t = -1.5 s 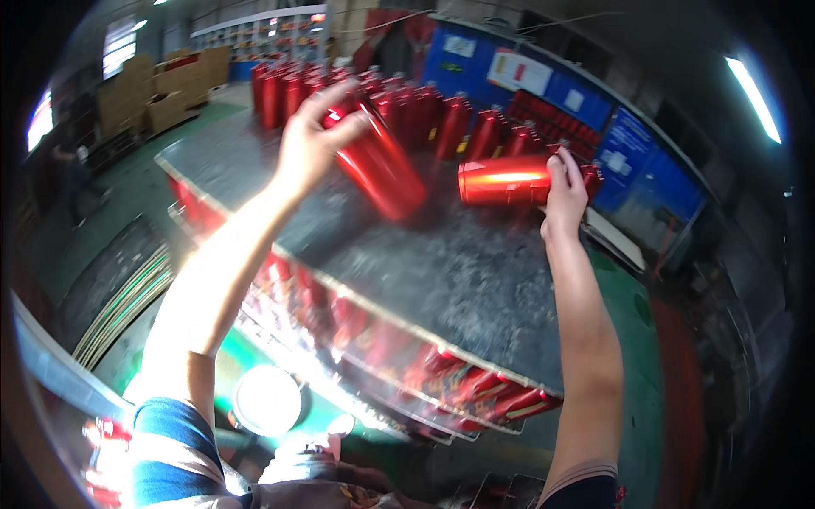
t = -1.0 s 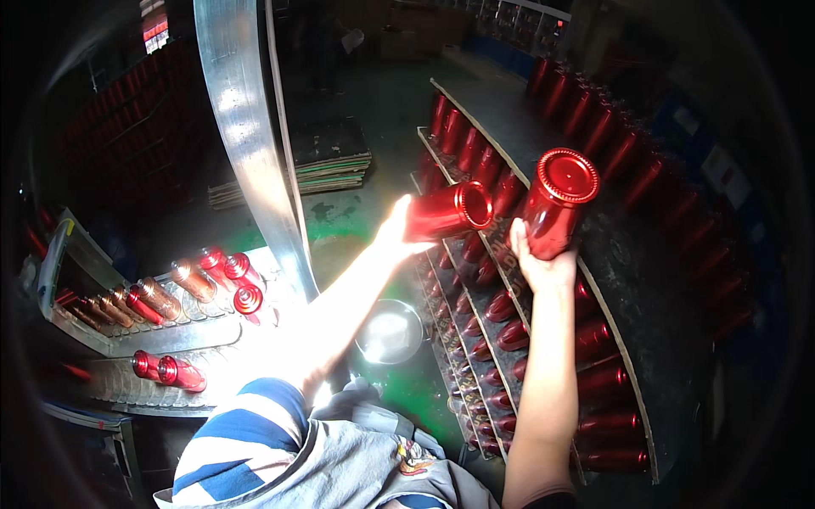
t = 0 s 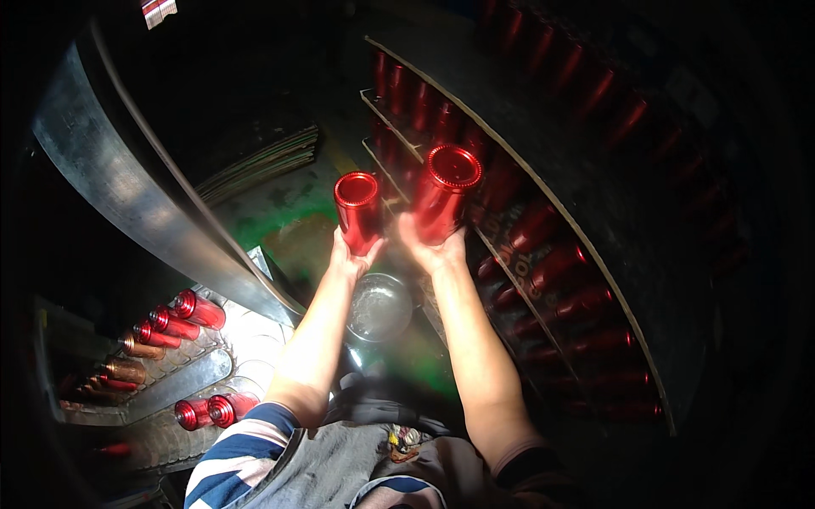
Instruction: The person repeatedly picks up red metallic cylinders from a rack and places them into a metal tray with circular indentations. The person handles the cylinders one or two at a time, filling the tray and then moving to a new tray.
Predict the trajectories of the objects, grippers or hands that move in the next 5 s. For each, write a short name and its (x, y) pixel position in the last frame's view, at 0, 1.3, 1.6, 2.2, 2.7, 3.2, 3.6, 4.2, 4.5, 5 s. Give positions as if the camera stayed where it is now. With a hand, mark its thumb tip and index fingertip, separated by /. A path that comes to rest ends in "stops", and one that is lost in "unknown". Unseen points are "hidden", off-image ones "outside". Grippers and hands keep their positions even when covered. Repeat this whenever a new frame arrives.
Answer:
red metallic bottle: (358, 211) (151, 329) (159, 312) (139, 339) hidden hidden hidden hidden hidden hidden
red metallic bottle: (444, 193) (244, 416) (155, 320) (150, 326) hidden hidden hidden hidden hidden hidden
red metallic bottle: hidden hidden hidden hidden hidden hidden hidden outside outside (467, 466)
left hand: (336, 219)/(366, 220) (141, 310)/(124, 292) (168, 308)/(153, 292) (145, 336)/(134, 324) (340, 454)/(350, 452) outside outside outside outside (440, 457)/(447, 426)
right hand: (456, 207)/(424, 201) (234, 391)/(233, 336) (169, 319)/(157, 303) (172, 350)/(159, 336) (372, 486)/(378, 477) outside outside outside outside outside

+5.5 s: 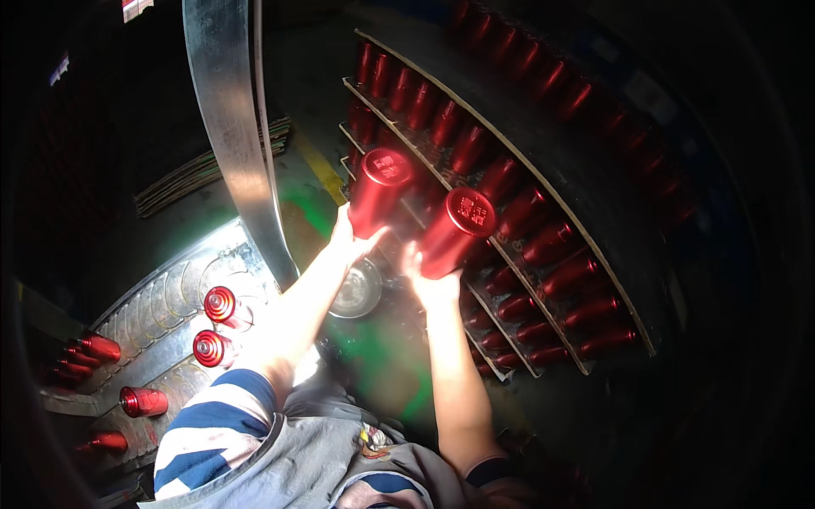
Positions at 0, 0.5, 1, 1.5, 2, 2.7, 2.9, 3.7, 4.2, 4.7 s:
red metallic bottle: (379, 192) (360, 164) (358, 149) (383, 198) (275, 364) (74, 362) (75, 357) (52, 393) hidden hidden
red metallic bottle: (455, 233) (422, 185) (435, 177) (479, 273) (452, 375) (57, 375) (73, 355) (68, 376) hidden hidden
left hand: (350, 197)/(370, 200) (336, 179)/(359, 181) (338, 163)/(360, 166) (360, 201)/(380, 211) (250, 292)/(277, 290) (75, 348)/(64, 338) (89, 345)/(78, 333) (133, 362)/(124, 347) (488, 335)/(502, 313) (591, 104)/(593, 83)
right hand: (453, 247)/(429, 235) (428, 201)/(404, 191) (438, 193)/(416, 180) (472, 257)/(461, 238) (470, 328)/(442, 313) (87, 348)/(79, 327) (97, 356)/(84, 348) (162, 368)/(146, 360) (481, 355)/(481, 334) (647, 190)/(658, 171)

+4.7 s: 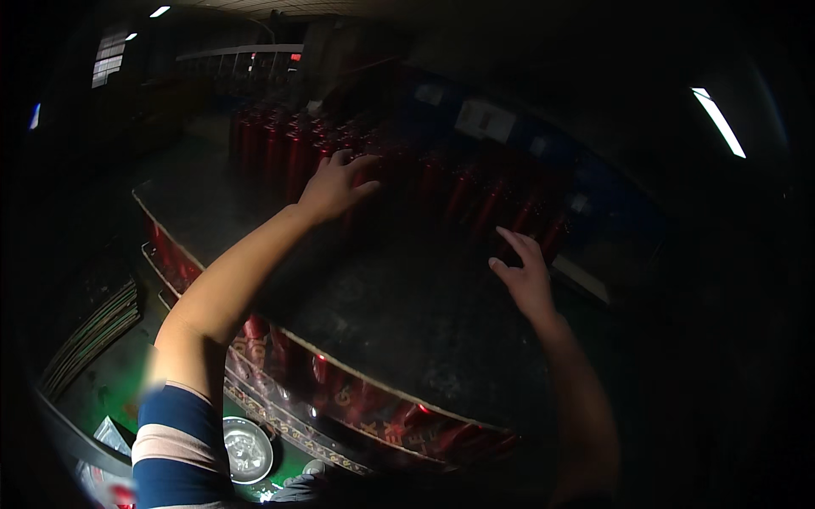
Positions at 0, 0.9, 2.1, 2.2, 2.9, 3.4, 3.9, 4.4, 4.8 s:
red metallic bottle: (360, 193) (343, 204) (156, 359) (155, 358) (167, 371) (218, 471) hidden hidden hidden
red metallic bottle: (520, 232) (500, 223) (170, 292) (170, 299) (192, 340) (307, 465) outside hidden hidden
left hand: (376, 187)/(374, 154) (339, 180)/(331, 153) (143, 369)/(162, 363) (143, 369)/(161, 363) (152, 379)/(170, 375) (174, 472)/(199, 467) unknown
right hand: (494, 262)/(502, 228) (508, 204)/(515, 186) (180, 302)/(163, 302) (180, 307)/(162, 308) (207, 346)/(186, 347) (298, 453)/(268, 455) outside unknown

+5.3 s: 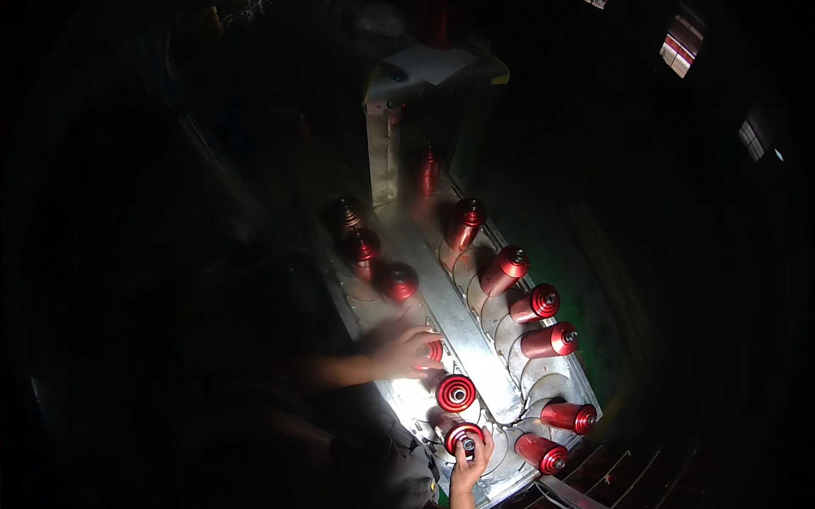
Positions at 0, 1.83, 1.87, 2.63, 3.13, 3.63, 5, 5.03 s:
red metallic bottle: hidden hidden hidden hidden outside (628, 464) (498, 486) (495, 479)

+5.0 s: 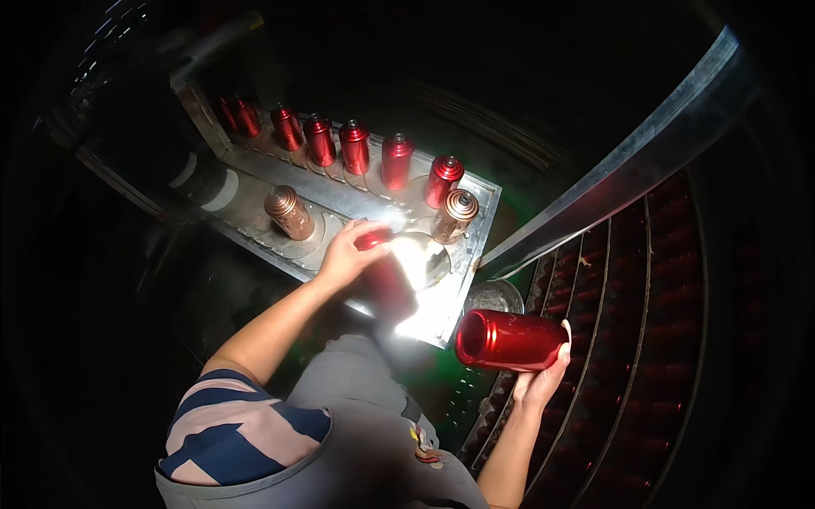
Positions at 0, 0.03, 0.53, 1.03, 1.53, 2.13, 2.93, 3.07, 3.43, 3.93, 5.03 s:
red metallic bottle: (386, 275) (375, 269) (368, 256) (351, 155) stops
red metallic bottle: (512, 341) (498, 331) (420, 252) (324, 149) stops
red metallic bottle: hidden hidden hidden hidden hidden (730, 398) (737, 330) (708, 303) (604, 243) (582, 237) (378, 148)
red metallic bottle: hidden hidden hidden hidden hidden (683, 507) hidden (743, 392) (663, 287) (633, 291) (434, 188)
left hand: (396, 250)/(398, 233) (383, 249)/(384, 228) (368, 266)/(379, 249) (587, 340)/(606, 333) (743, 399)/(754, 393) (731, 407)/(741, 400) (740, 282)/(735, 279) (692, 255)/(690, 265) (575, 235)/(584, 253) (552, 232)/(571, 256) (418, 171)/(426, 147)
right hand: (563, 346)/(559, 325) (543, 333)/(547, 312) (392, 249)/(398, 227) (619, 421)/(637, 403) unknown

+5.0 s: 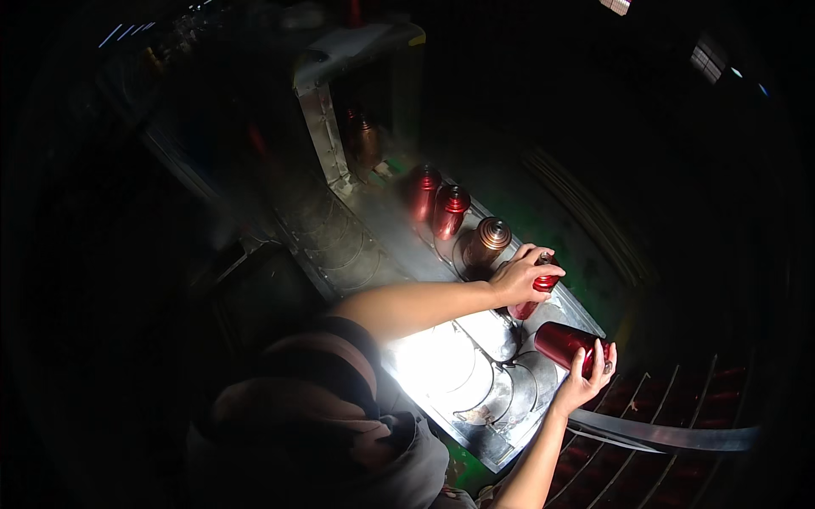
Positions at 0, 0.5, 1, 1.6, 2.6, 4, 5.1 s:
red metallic bottle: (532, 288) (494, 205) (544, 263) hidden hidden hidden hidden
red metallic bottle: (572, 349) (521, 227) (557, 279) hidden hidden hidden hidden
red metallic bottle: hidden hidden hidden hidden hidden (639, 351) (510, 260)
red metallic bottle: hidden hidden hidden hidden hidden (651, 407) (543, 348)
left hand: (544, 295)/(559, 272) (482, 235)/(497, 215) (564, 416)/(572, 419) unknown
right hand: (582, 350)/(598, 339) (497, 244)/(506, 226) (542, 481)/(556, 474) unknown

